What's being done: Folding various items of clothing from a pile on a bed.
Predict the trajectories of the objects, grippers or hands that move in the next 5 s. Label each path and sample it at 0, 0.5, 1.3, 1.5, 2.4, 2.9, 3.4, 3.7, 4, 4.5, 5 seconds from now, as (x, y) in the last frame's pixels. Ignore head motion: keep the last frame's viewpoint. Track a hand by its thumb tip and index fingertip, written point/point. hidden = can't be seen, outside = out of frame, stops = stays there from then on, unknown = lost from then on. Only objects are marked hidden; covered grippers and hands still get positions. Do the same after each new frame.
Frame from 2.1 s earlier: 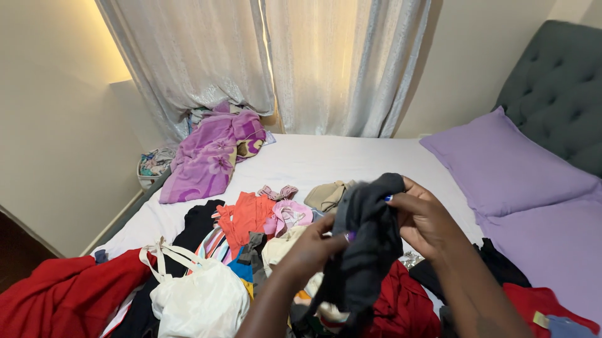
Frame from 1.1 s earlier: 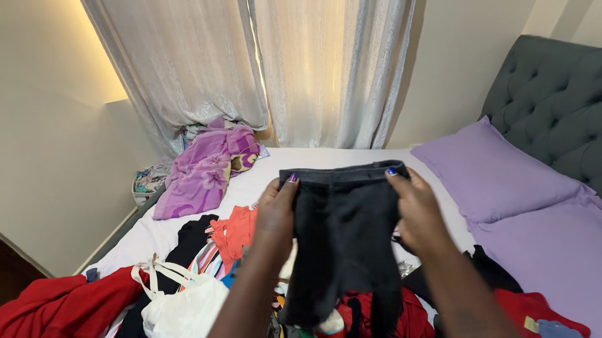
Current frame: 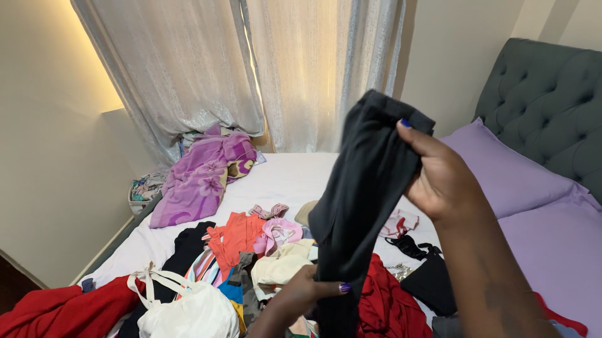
small black leggings: (356, 211) (332, 284) (324, 271) (324, 271) (349, 283) (397, 256) (456, 299) outside (457, 335) outside (452, 326)
left hand: (342, 290)/(346, 278) (304, 231)/(329, 240) (298, 211)/(310, 223) (293, 211)/(301, 219) (329, 254)/(354, 252) (398, 237)/(406, 227) (393, 266)/(400, 271) (394, 266)/(401, 272) (387, 272)/(394, 276) (381, 270)/(387, 274) (375, 272)/(380, 276)
right hand: (401, 126)/(378, 121) (325, 259)/(308, 231) (329, 260)/(316, 225) (333, 247)/(319, 223) (361, 228)/(339, 241) (405, 281)/(388, 262) (464, 296)/(458, 283) outside (473, 333)/(475, 328) outside outside/(463, 315)

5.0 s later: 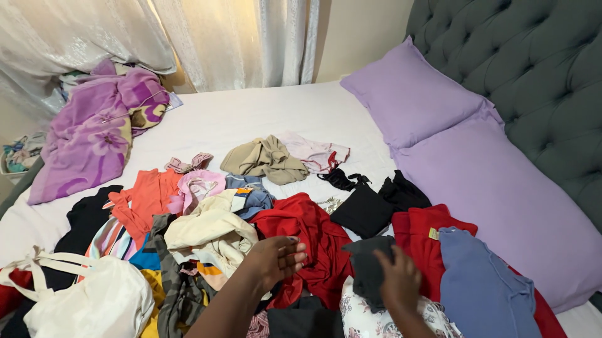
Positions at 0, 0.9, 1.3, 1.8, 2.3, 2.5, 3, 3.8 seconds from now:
small black leggings: (371, 268) (382, 262) stops
left hand: (290, 239)/(297, 241) (290, 244)/(297, 245) (333, 244)/(339, 246) (346, 250)/(353, 252) (335, 249)/(341, 252) (329, 254)/(335, 257) (313, 254)/(321, 256) (287, 249)/(295, 249)
right hand: (393, 279)/(381, 256) (385, 282)/(408, 254) (377, 290)/(392, 254) (377, 290)/(395, 255) (378, 284)/(396, 254) (379, 287)/(397, 256) (387, 288)/(406, 262) (382, 299)/(396, 265)

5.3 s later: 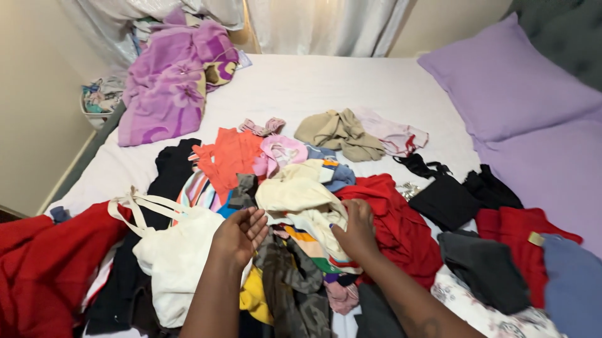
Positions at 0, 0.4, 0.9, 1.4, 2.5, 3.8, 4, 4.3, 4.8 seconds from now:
camouflage leggings: (290, 282) (261, 274) (249, 244) (219, 169) (363, 204) (392, 243) (354, 261) (373, 244) (380, 260)
cream garment with colored stripes: (303, 205) (310, 215) stops
left hand: (244, 210)/(253, 209) (197, 206)/(207, 206) (202, 207)/(211, 207) (264, 219)/(283, 226) (311, 168)/(302, 143) (279, 219)/(271, 216) (262, 186)/(275, 181) (346, 224)/(362, 187) (342, 218)/(335, 171)
right hand: (333, 226)/(344, 201) (264, 250)/(275, 221) (265, 250)/(263, 238) (268, 139)/(261, 125) (378, 153)/(371, 130) (497, 124)/(465, 114) (400, 176)/(382, 161) (379, 172)/(350, 163) (386, 155)/(363, 157)

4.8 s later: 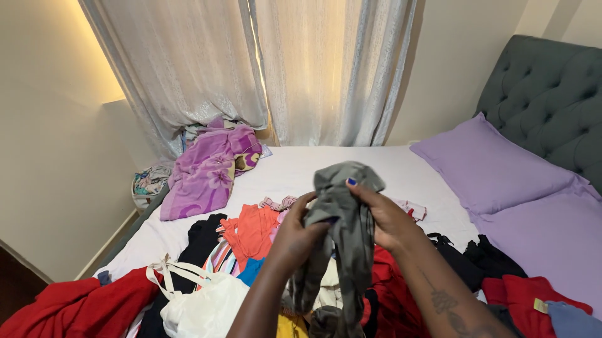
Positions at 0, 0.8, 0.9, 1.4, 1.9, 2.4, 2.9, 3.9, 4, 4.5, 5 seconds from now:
camouflage leggings: (340, 230) (311, 238) (315, 238) (315, 223) (307, 229) (312, 213) (315, 168) (348, 107) (353, 128) (315, 146) (318, 136)
left hand: (328, 226)/(323, 198) (292, 202)/(303, 191) (297, 198)/(309, 193) (271, 177)/(287, 167) (248, 177)/(253, 169) (211, 132)/(227, 123) (303, 81)/(332, 86) (269, 170)/(277, 194) (306, 185)/(324, 229) (257, 152)/(272, 144) (261, 140)/(264, 132)
right hand: (355, 184)/(342, 188) (365, 175)/(354, 152) (346, 187)/(333, 166) (340, 212)/(326, 207) (396, 141)/(394, 138) (401, 116)/(385, 120) (339, 67)/(326, 79) outside outside (397, 1)/(355, 14) outside

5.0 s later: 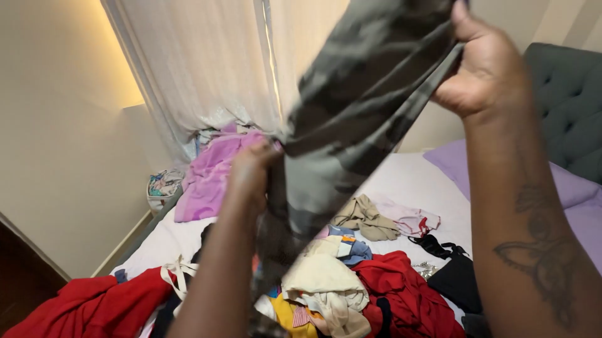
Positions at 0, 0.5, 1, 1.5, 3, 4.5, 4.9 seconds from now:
camouflage leggings: (334, 146) (365, 151) (382, 181) (323, 250) (325, 257) (314, 252) (328, 236)
left hand: (278, 147)/(281, 140) (326, 207)/(294, 148) (364, 331)/(389, 298) (303, 219)/(323, 215) (312, 197)/(300, 191) (331, 186)/(323, 184) (316, 232)/(299, 195)
right hand: (456, 1)/(428, 2) outside (413, 11)/(389, 11) (342, 191)/(333, 208) (342, 188)/(350, 171) (323, 202)/(328, 176) (348, 165)/(330, 171)

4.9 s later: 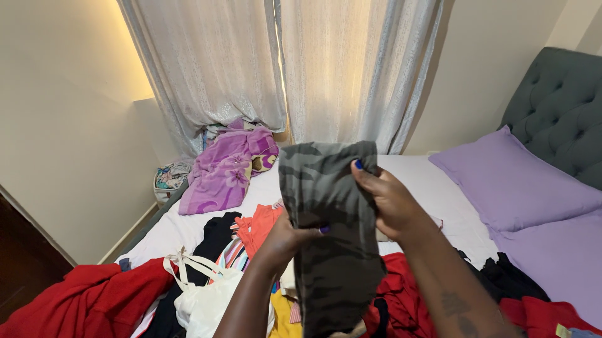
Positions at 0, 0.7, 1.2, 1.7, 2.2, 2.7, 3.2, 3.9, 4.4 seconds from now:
camouflage leggings: (334, 235) (344, 237) (352, 272) (333, 257) (323, 261) (316, 205) (299, 267) (315, 265) (348, 261)
left hand: (322, 230)/(306, 194) (324, 231)/(332, 206) (321, 253)/(338, 233) (303, 213)/(314, 198) (287, 199)/(290, 197) (289, 219)/(334, 230) (270, 246)/(312, 247) (280, 227)/(310, 232) (326, 220)/(312, 207)
right hand: (356, 164)/(337, 170) (358, 177)/(347, 176) (362, 188)/(364, 156) (359, 227)/(339, 201) (341, 222)/(335, 212) (342, 220)/(338, 200) (341, 292)/(322, 275) (327, 247)/(329, 231) (352, 282)/(340, 284)

